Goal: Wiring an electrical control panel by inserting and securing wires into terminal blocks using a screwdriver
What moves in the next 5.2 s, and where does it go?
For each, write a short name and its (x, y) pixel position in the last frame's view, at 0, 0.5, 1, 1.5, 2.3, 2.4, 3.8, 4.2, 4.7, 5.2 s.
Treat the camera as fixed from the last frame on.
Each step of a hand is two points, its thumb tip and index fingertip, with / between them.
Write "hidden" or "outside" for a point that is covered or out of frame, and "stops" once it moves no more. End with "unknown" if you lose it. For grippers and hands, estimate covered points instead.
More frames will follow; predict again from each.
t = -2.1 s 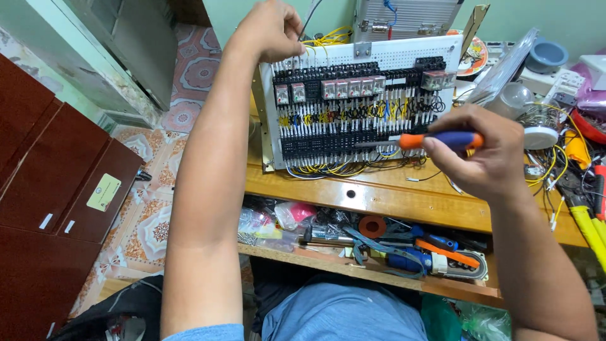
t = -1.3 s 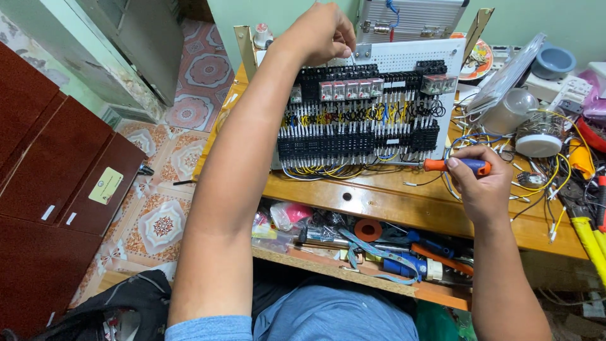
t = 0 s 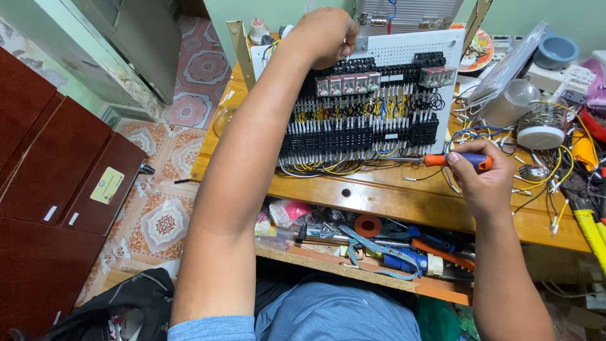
orange and blue screwdriver: (437, 160) (434, 142) (383, 80) (372, 74) hidden hidden (346, 66) (353, 68) (347, 49) (345, 56)
left hand: (331, 49)/(343, 53) (343, 48)/(346, 52) (341, 43)/(352, 30) (341, 45)/(351, 33) (341, 42)/(346, 40) (343, 41)/(348, 38) (342, 42)/(348, 40) (344, 48)/(346, 48) (300, 28)/(306, 35) (298, 30)/(299, 36)
right hand: (450, 155)/(456, 155) (452, 146)/(464, 139) (383, 84)/(396, 79) (373, 82)/(381, 73) (363, 68)/(350, 46) (354, 68)/(356, 51) (344, 73)/(353, 50) (350, 75)/(357, 55) (346, 54)/(355, 38) (344, 56)/(361, 56)

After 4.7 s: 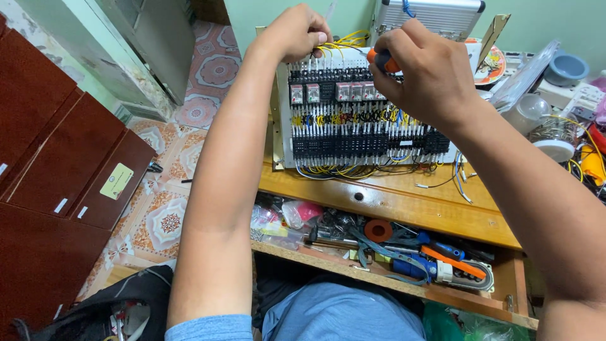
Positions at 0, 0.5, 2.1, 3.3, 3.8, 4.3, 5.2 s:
orange and blue screwdriver: (377, 58) (373, 64) (443, 68) (565, 213) (564, 204) (532, 208) (464, 215)
right hand: (375, 62)/(385, 48) (372, 65)/(389, 65) (441, 74)/(466, 59) (599, 183)/(585, 196) (574, 173)/(589, 169) (537, 173)/(526, 165) (439, 184)/(439, 181)

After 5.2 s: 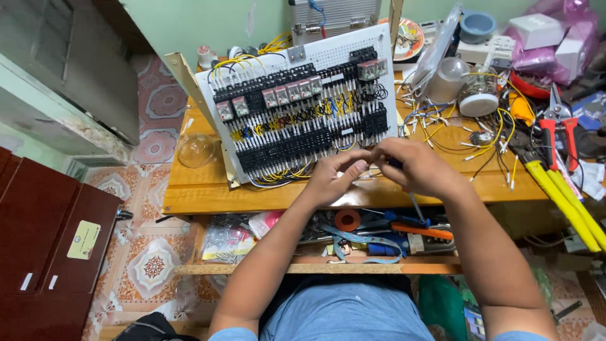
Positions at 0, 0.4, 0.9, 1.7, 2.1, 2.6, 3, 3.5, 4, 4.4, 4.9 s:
orange and blue screwdriver: (407, 188) (391, 183) (393, 199) (394, 191) (392, 194) (391, 191) (384, 192) (396, 186) (380, 203) (380, 203) (375, 205)
short black wire with white ferrules: (370, 161) (359, 169) (354, 163) (355, 159) (354, 163) (359, 163) (354, 160) (352, 152) stops
left hand: (365, 161)/(374, 153) (361, 176)/(364, 176) (346, 160)/(346, 159) (345, 165)/(344, 166) (345, 162)/(345, 169) (351, 165)/(351, 173) (342, 160)/(343, 173) (337, 157)/(341, 157) (341, 158)/(342, 158) (347, 165)/(348, 162) (346, 163)/(347, 163)
right hand: (379, 165)/(378, 162) (366, 170)/(362, 163) (361, 174)/(360, 175) (365, 158)/(365, 157) (361, 168)/(362, 166) (369, 156)/(368, 150) (362, 163)/(364, 155) (379, 142)/(369, 140) (350, 177)/(348, 171) stops

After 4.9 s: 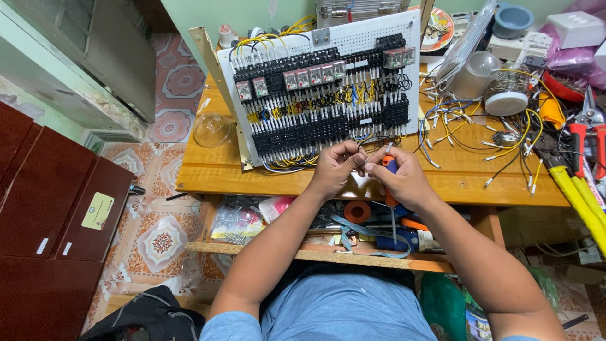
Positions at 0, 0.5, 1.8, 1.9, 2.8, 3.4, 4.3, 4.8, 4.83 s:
orange and blue screwdriver: (391, 198) (387, 196) (389, 198) (388, 197) (386, 197) (385, 197) (308, 133) (222, 73) (221, 73)
short black wire with white ferrules: (374, 139) (373, 136) (239, 30) (238, 31) (244, 44) stops
left hand: (364, 153)/(365, 154) (362, 150)/(362, 149) (227, 44)/(227, 45) (226, 43)/(225, 46) (233, 55)/(231, 49) (232, 57)/(233, 47) (238, 59)/(238, 52) stops
right hand: (365, 167)/(367, 163) (364, 167)/(365, 163) (363, 170)/(367, 170) (362, 170)/(366, 170) (359, 171)/(364, 172) (359, 171)/(363, 173) (316, 134)/(328, 115) (224, 76)/(222, 66) (223, 76)/(221, 66)

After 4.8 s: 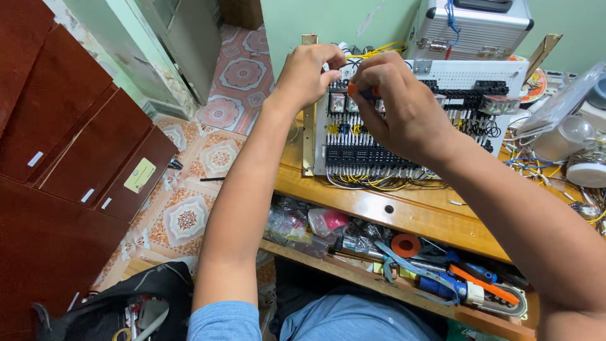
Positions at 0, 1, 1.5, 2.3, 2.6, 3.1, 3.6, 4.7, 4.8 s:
orange and blue screwdriver: (357, 90) hidden hidden hidden hidden (472, 130) (504, 186) (506, 202) (501, 199)
short black wire with white ferrules: (348, 62) (347, 61) (348, 62) (349, 62) (354, 64) (364, 66) (371, 64) (367, 67) (367, 68)
left hand: (340, 74)/(341, 66) (329, 76)/(342, 69) (327, 75)/(342, 67) (327, 75)/(338, 68) (322, 75)/(342, 65) (363, 66)/(374, 61) (368, 65)/(374, 67) (354, 71)/(367, 74) (357, 71)/(366, 74)
right hand: (356, 93)/(361, 85) (345, 94)/(332, 84) (336, 93)/(331, 88) (330, 98)/(327, 95) (336, 86)/(347, 82) (489, 126)/(513, 117) (531, 185)/(544, 180) (534, 199)/(544, 194) (531, 196)/(541, 191)

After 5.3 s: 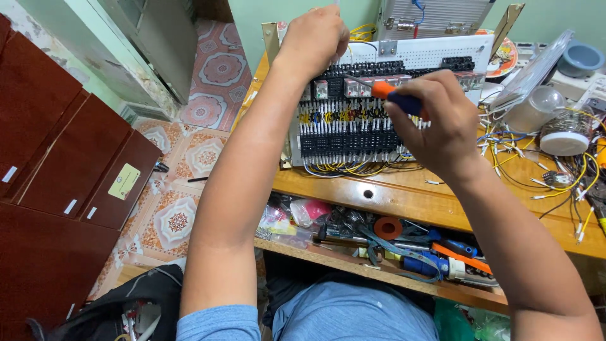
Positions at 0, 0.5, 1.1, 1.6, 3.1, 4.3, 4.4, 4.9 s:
orange and blue screwdriver: (386, 91) (365, 76) hidden hidden (569, 201) (570, 173) (590, 174) (520, 182)
black wire with white ferrules: hidden hidden hidden hidden hidden (534, 160) (543, 159) (454, 181)
left hand: (326, 58)/(334, 57) (328, 55)/(335, 56) (332, 50)/(335, 54) (331, 49)/(335, 51) (315, 41)/(315, 40) (381, 143)/(377, 129) (403, 163)/(402, 150) (422, 182)/(427, 176)
right hand: (389, 103)/(404, 88) (364, 83)/(374, 72) (340, 80)/(346, 65) (346, 75)/(339, 71) outside (553, 175)/(552, 164) (561, 172)/(561, 159) (484, 172)/(485, 167)

